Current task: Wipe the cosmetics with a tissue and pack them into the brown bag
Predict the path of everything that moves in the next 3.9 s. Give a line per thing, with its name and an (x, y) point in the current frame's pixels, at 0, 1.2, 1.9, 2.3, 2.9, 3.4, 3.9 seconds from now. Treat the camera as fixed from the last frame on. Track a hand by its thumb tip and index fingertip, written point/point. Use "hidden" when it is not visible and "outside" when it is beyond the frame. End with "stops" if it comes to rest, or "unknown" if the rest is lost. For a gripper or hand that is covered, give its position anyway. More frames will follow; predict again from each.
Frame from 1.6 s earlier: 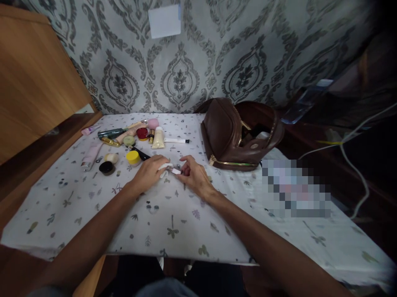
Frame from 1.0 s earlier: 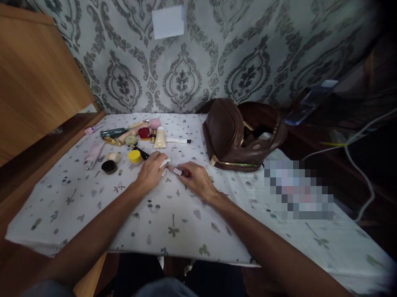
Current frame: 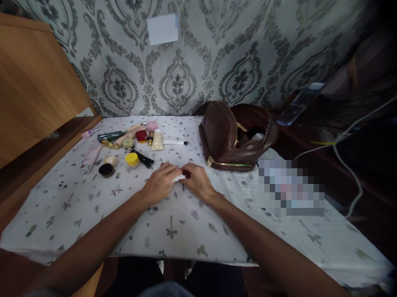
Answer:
white tissue: (179, 177) (161, 165) (161, 164) (175, 175) (159, 164) (159, 164) (177, 174)
lip gloss with dark red end: (184, 175) (176, 172) (176, 171) (182, 173) (176, 170) (176, 169) (183, 172)
left hand: (173, 176)/(183, 177) (162, 164)/(167, 164) (161, 165)/(165, 157) (176, 172)/(178, 175) (159, 163)/(162, 164) (161, 163)/(164, 164) (178, 171)/(181, 176)
right hand: (179, 177)/(179, 176) (177, 176)/(174, 173) (177, 176)/(174, 172) (179, 176)/(177, 174) (179, 175)/(176, 172) (180, 172)/(176, 168) (181, 174)/(180, 175)

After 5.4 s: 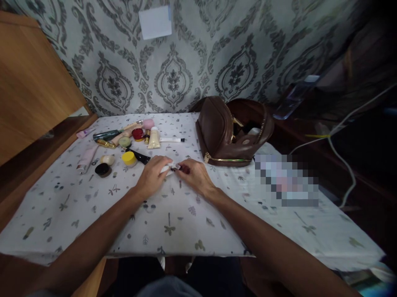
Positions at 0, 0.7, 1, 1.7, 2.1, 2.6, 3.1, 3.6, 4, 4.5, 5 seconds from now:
white tissue: (166, 169) (156, 159) (172, 169) (158, 160) (164, 164) (174, 174) (165, 165) (166, 167) (170, 171) (172, 171) (174, 174)
lip gloss with dark red end: (176, 167) (174, 161) (179, 166) (172, 163) (174, 164) (182, 159) (176, 164) (179, 163) (181, 157) (249, 87) hidden
left hand: (168, 166)/(174, 165) (158, 158)/(162, 156) (172, 167)/(180, 166) (163, 157)/(163, 154) (168, 162)/(171, 159) (175, 172)/(182, 170) (167, 162)/(171, 159) (170, 164)/(173, 161) (174, 169)/(177, 167) (175, 172)/(178, 170) (172, 174)/(182, 172)
right hand: (178, 170)/(177, 170) (176, 164)/(178, 167) (178, 164)/(180, 167) (173, 172)/(170, 162) (174, 169)/(171, 160) (180, 159)/(178, 160) (176, 165)/(173, 163) (178, 161)/(173, 161) (183, 159)/(178, 155) (242, 91)/(235, 95) (233, 111)/(231, 106)

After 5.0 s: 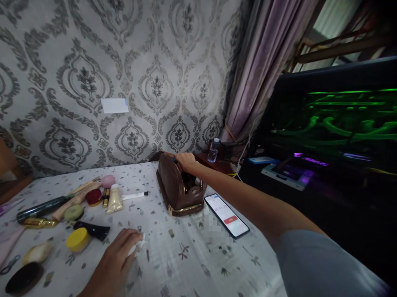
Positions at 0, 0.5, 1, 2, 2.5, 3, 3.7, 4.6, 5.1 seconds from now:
white tissue: (138, 245) (141, 247) (139, 248) (119, 231) (120, 231) (139, 240) (119, 233) (140, 240) (121, 234)
slim white tube with black cap: (135, 196) (135, 196) (135, 196) (136, 211) (135, 233) (143, 236) (136, 233) (146, 235) (137, 233)
left hand: (136, 246)/(146, 239) (134, 249)/(149, 241) (131, 247)/(146, 242) (119, 232)/(126, 226) (122, 231)/(126, 226) (137, 242)/(145, 238) (120, 232)/(124, 229) (140, 241)/(146, 232) (122, 234)/(130, 227)
right hand: (180, 165)/(178, 161) (176, 165)/(178, 161) (158, 161)/(157, 164) (146, 218)/(146, 217) (145, 240)/(142, 240) (146, 240)/(145, 240) (149, 237)/(147, 238) stops

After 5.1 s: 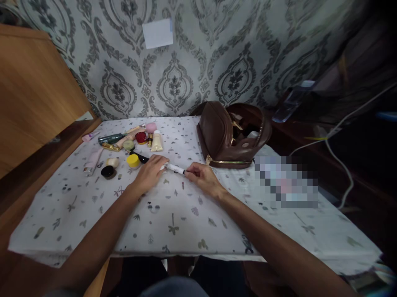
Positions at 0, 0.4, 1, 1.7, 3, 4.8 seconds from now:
white tissue: (164, 167) (162, 165) (167, 167) (165, 169) (180, 174) (170, 170)
slim white tube with black cap: (176, 169) (176, 168) (177, 170) (178, 171) (179, 158) (233, 154)
left hand: (165, 167)/(171, 163) (162, 165)/(168, 162) (167, 168)/(174, 163) (169, 171)/(171, 166) (182, 168)/(182, 166) (181, 165)/(169, 172)
right hand: (185, 173)/(187, 175) (187, 175)/(186, 173) (186, 173)/(184, 172) (185, 170)/(187, 171) (178, 180)/(176, 169) (251, 159)/(234, 155)

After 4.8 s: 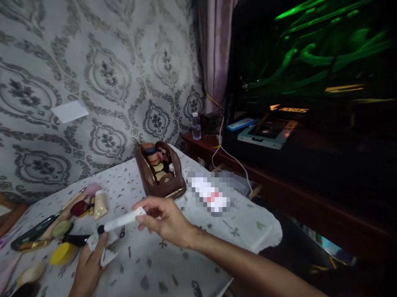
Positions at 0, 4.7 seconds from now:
white tissue: (102, 246) (111, 242)
left hand: (111, 234)/(106, 246) (114, 233)/(112, 238)
right hand: (133, 220)/(131, 215) (147, 148)/(145, 148)

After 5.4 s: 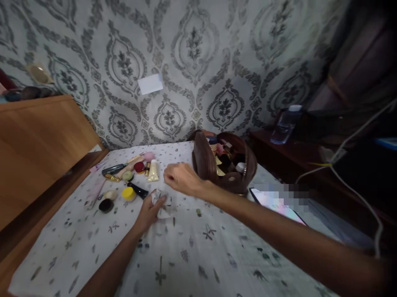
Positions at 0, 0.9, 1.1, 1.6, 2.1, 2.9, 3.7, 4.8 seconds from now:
white tissue: (161, 204) hidden hidden (160, 164) (162, 197) (161, 190) (169, 195) (164, 194)
round pink jar: (149, 157) hidden hidden (167, 168) (174, 188) (173, 192) (177, 193) (179, 189)
right hand: (168, 177)/(169, 184) (163, 192)/(160, 193) (163, 192)/(160, 193) (166, 181)/(175, 169) (165, 197)/(173, 185) (164, 202)/(169, 187) (170, 200)/(169, 189) (167, 197)/(173, 186)

